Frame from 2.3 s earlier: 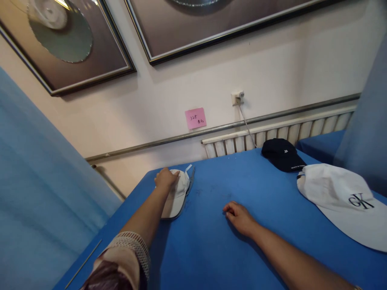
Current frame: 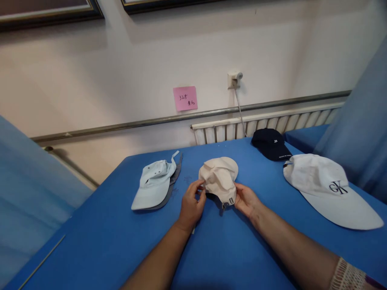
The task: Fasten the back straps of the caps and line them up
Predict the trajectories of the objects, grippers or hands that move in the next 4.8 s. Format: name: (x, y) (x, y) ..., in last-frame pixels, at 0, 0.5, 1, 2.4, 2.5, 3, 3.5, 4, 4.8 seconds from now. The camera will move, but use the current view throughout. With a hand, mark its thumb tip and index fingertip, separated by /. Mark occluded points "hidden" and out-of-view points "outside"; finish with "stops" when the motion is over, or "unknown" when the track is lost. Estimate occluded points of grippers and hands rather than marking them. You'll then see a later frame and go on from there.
left hand: (204, 192)/(205, 182) (220, 202)/(223, 203) (228, 207)/(224, 202) (217, 200)/(215, 198) (215, 201)/(214, 199) (197, 215)/(208, 213) (194, 216)/(198, 218) (195, 206)/(197, 204) (214, 201)/(218, 200)

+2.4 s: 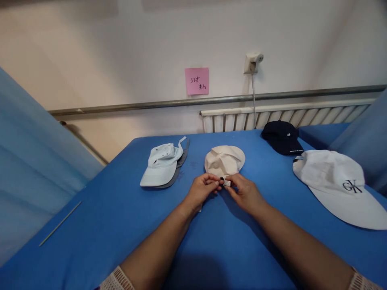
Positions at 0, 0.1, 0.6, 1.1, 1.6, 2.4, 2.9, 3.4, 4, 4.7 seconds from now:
left hand: (223, 183)/(220, 182) (221, 184)/(219, 182) (201, 196)/(212, 195) (198, 197)/(202, 199) (201, 186)/(203, 185) (220, 183)/(224, 184) (219, 184)/(223, 182) (220, 183)/(223, 184) (219, 186)/(218, 189) (222, 188)/(221, 190)
right hand: (227, 187)/(223, 182) (228, 188)/(223, 182) (230, 187)/(226, 182) (231, 191)/(227, 188) (238, 189)/(235, 189) (228, 187)/(228, 181) (227, 190)/(224, 183) (226, 190)/(224, 185) (228, 191)/(229, 187) (227, 193)/(227, 190)

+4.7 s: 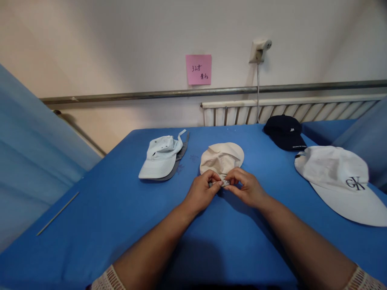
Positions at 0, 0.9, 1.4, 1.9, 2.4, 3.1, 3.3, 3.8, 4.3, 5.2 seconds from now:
left hand: (222, 182)/(221, 184) (221, 183)/(225, 177) (217, 180)/(220, 175) (218, 181)/(219, 180) (221, 182)/(222, 182) (205, 174)/(208, 173) (198, 167)/(203, 170) (212, 174)/(211, 172) (217, 176)/(215, 175) (219, 178)/(217, 180)
right hand: (226, 187)/(227, 184) (226, 187)/(224, 183) (229, 180)/(229, 175) (226, 185)/(226, 181) (225, 187)/(223, 182) (227, 182)/(227, 177) (227, 181)/(227, 177) (227, 180)/(227, 176) (225, 181)/(225, 177) (223, 184)/(223, 179)

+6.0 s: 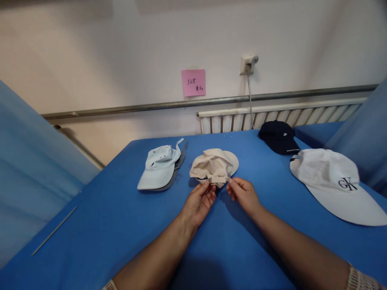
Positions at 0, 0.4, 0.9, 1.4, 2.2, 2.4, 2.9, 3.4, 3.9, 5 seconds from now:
left hand: (210, 182)/(209, 182) (213, 185)/(212, 184) (215, 185)/(217, 188) (222, 192)/(214, 183) (219, 191)/(213, 183) stops
right hand: (227, 180)/(227, 190) (225, 185)/(226, 184) (230, 179)/(232, 180) (229, 179)/(231, 185) (224, 186)/(225, 182) (220, 193)/(220, 182) (219, 191)/(219, 184) (220, 190)/(219, 185) (231, 178)/(224, 181) (219, 191)/(220, 181)

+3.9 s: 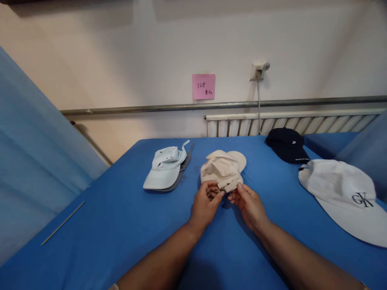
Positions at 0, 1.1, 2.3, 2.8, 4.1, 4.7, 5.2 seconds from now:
beige baseball cap: (223, 169) (222, 170) (222, 170) (223, 169) (219, 175) stops
left hand: (224, 193)/(218, 185) (225, 192)/(217, 185) (226, 192)/(217, 186) (226, 196)/(222, 185) (217, 186)/(220, 191) (225, 200)/(226, 200) (225, 197)/(227, 197)
right hand: (238, 183)/(231, 186) (225, 195)/(226, 185) (228, 193)/(228, 189) (237, 185)/(236, 185) (229, 193)/(221, 188) (229, 193)/(230, 199) (229, 187)/(233, 200)

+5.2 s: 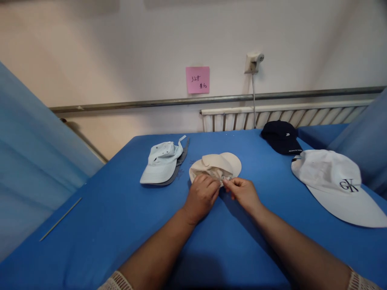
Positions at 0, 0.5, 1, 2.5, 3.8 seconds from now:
right hand: (223, 179)/(228, 191) (227, 177)/(229, 181) (223, 181)/(223, 184) (226, 181)/(226, 179) (226, 181)/(226, 179)

